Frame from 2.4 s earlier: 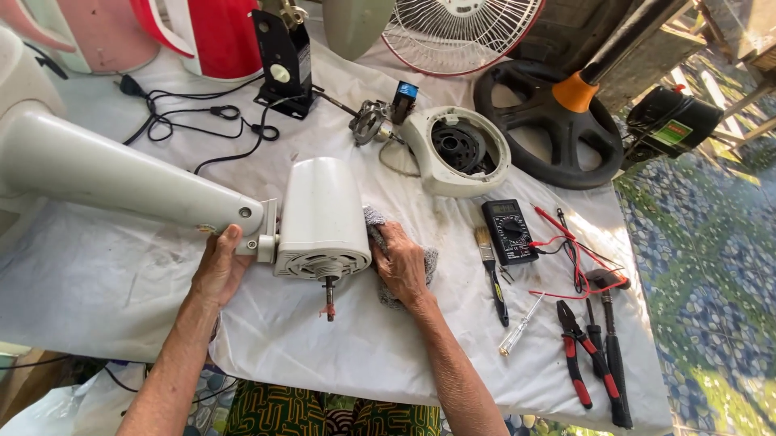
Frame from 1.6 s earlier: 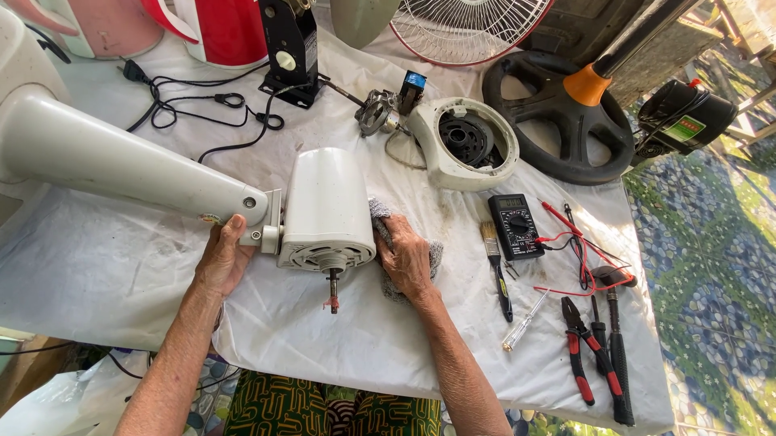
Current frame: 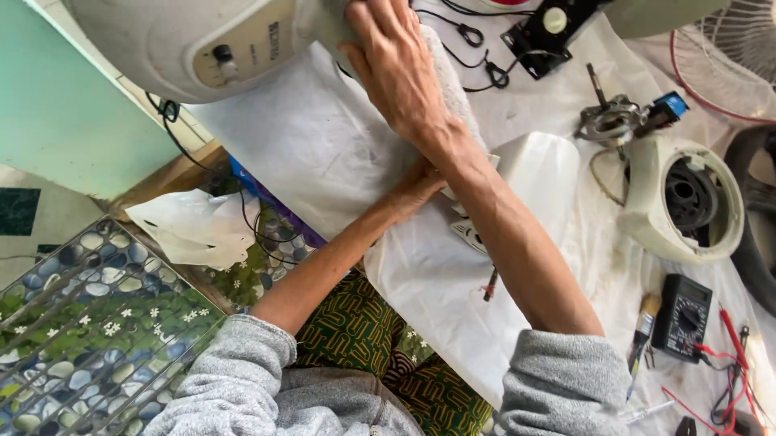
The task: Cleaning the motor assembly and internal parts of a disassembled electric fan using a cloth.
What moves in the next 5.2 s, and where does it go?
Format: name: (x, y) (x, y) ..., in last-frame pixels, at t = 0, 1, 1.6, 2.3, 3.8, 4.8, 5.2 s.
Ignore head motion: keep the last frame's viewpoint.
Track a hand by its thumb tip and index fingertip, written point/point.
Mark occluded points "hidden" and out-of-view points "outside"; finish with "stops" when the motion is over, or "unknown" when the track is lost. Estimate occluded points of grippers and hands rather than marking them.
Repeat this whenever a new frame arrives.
grey cleaning cloth: (449, 91) (407, 101) (607, 224) (548, 219) (530, 274) (546, 303) (535, 254)
left hand: (455, 181)/(455, 165) (462, 189)/(444, 198) (462, 178)/(470, 168) (458, 182)/(464, 174) (458, 183)/(460, 160) (457, 176)/(457, 163) (458, 174)/(450, 158)
right hand: (348, 36)/(354, 22) outside/(414, 0) (661, 177)/(659, 143) (524, 212)/(525, 177) (545, 253)/(540, 248) (564, 266)/(567, 260) (533, 241)/(536, 237)

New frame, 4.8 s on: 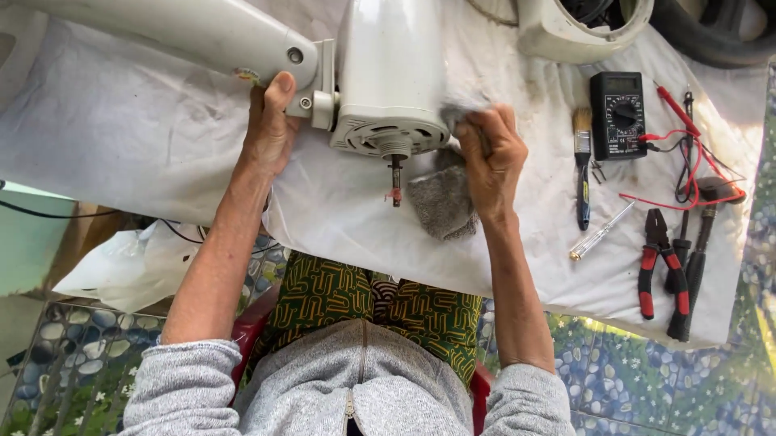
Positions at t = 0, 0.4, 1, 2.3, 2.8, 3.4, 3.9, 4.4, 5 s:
grey cleaning cloth: (449, 179) (400, 134) (396, 127) (439, 148) stops
left hand: (285, 83)/(297, 65) (285, 80)/(289, 63) (281, 77)/(294, 60) (258, 93)/(274, 70) (270, 99)/(279, 72) (266, 97)/(277, 67) (266, 95)/(276, 65) (272, 88)/(283, 67) (270, 86)/(273, 52)
right hand: (449, 129)/(452, 120) (394, 119)/(390, 114) (395, 116)/(392, 114) (439, 88)/(438, 81) (438, 90)/(436, 84) (440, 88)/(438, 81) stops

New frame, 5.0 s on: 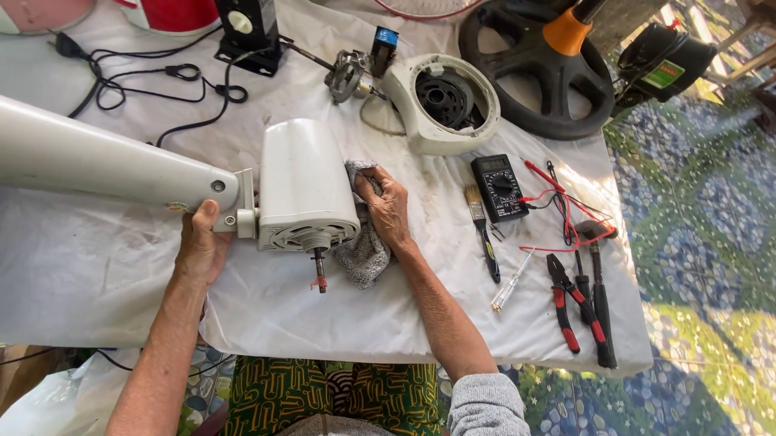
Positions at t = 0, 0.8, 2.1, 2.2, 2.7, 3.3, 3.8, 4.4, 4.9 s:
left hand: (213, 205)/(214, 178) (218, 197)/(221, 179) (220, 191)/(218, 178) stops

